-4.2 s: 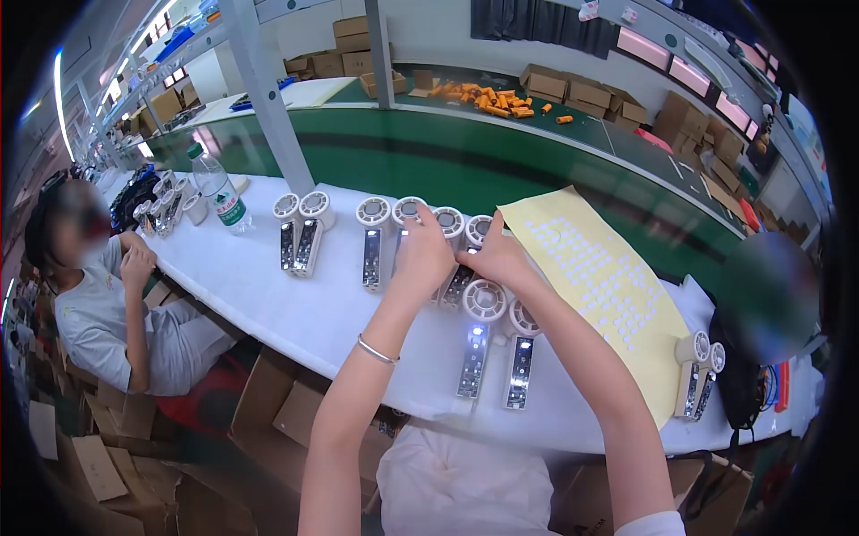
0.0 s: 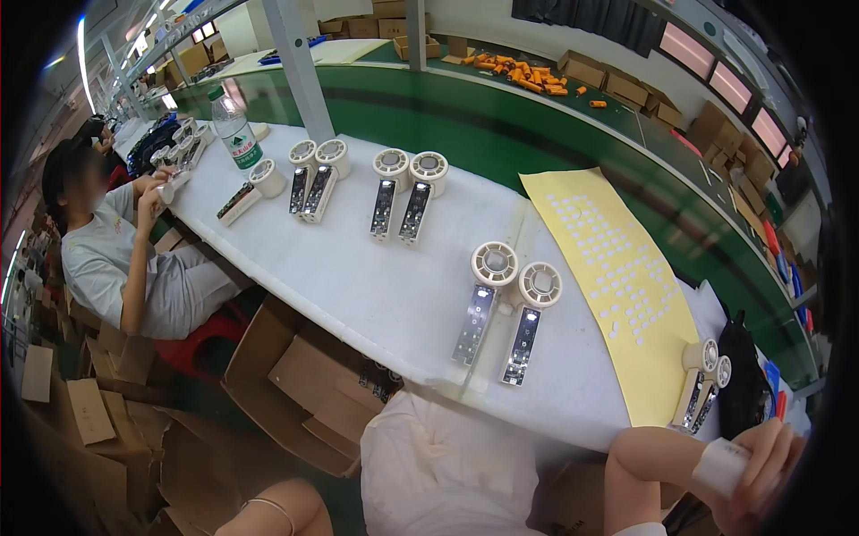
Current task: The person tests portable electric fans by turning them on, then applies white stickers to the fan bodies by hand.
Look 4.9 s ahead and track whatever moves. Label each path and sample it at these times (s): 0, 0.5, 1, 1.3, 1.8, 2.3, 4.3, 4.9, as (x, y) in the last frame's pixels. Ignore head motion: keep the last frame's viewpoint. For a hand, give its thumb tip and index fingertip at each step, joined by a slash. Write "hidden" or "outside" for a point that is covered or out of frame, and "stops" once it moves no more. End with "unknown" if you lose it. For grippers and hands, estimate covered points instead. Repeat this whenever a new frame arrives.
white handheld fan: hidden hidden hidden (226, 362) (443, 292) (439, 298) stops
white handheld fan: hidden hidden (752, 405) (756, 452) (606, 293) (571, 309) stops
white handheld fan: (385, 192) (385, 192) (385, 192) (385, 192) (385, 192) (385, 192) outside (356, 278)
white handheld fan: (420, 194) (420, 194) (420, 194) (420, 194) (420, 194) (420, 194) (774, 466) (762, 462)

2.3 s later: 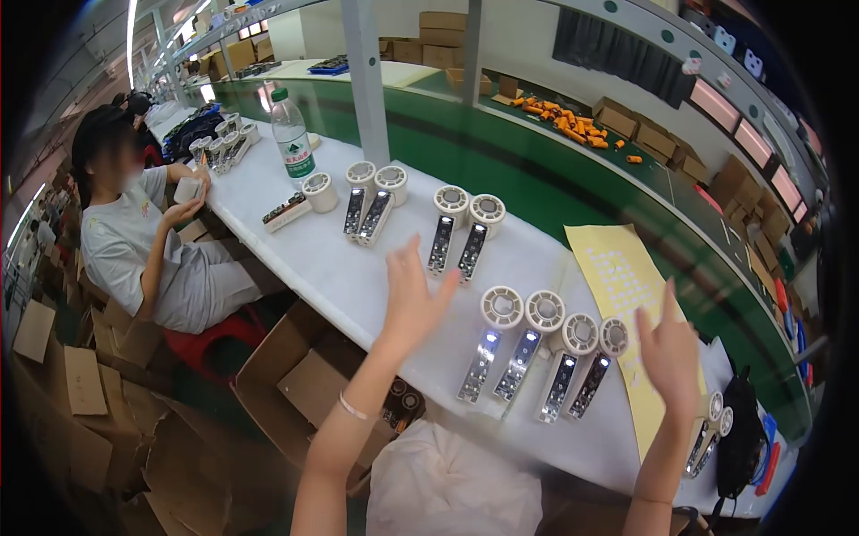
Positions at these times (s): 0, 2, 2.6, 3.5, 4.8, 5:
white handheld fan: (444, 226) outside (421, 311) stops
white handheld fan: (478, 234) hidden (758, 489) (720, 350) (723, 387) (722, 390)

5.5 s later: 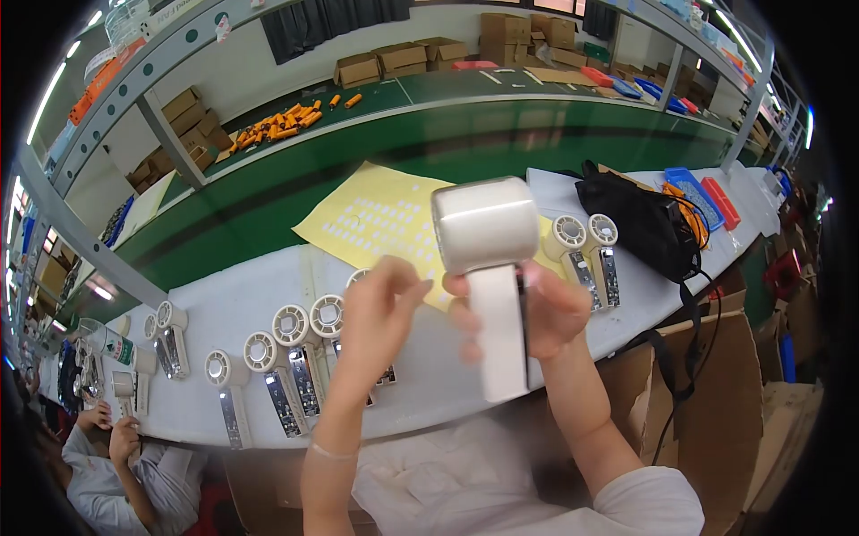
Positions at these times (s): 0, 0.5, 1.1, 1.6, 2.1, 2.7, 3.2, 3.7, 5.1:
white handheld fan: (493, 271) (494, 302) (417, 331) (350, 333) (348, 341) (359, 347) (320, 411) (310, 437) (278, 439)
small round white sticker: (427, 283) (329, 352) (284, 384) (255, 398) (265, 397) (275, 395) hidden hidden hidden
left hand: (423, 290)/(415, 281) (335, 359)/(316, 348) (288, 389)/(269, 382) (254, 402)/(248, 398) (267, 401)/(255, 398) (275, 397)/(265, 395) (282, 376)/(296, 347) (293, 386)/(326, 365) (309, 392)/(304, 388)
right hand: (532, 293)/(463, 237) (574, 336)/(465, 291) (489, 398)/(387, 300) (345, 408)/(387, 249) (352, 411)/(382, 256) (367, 410)/(393, 267) (342, 492)/(333, 341) (354, 498)/(323, 362) (320, 496)/(280, 375)

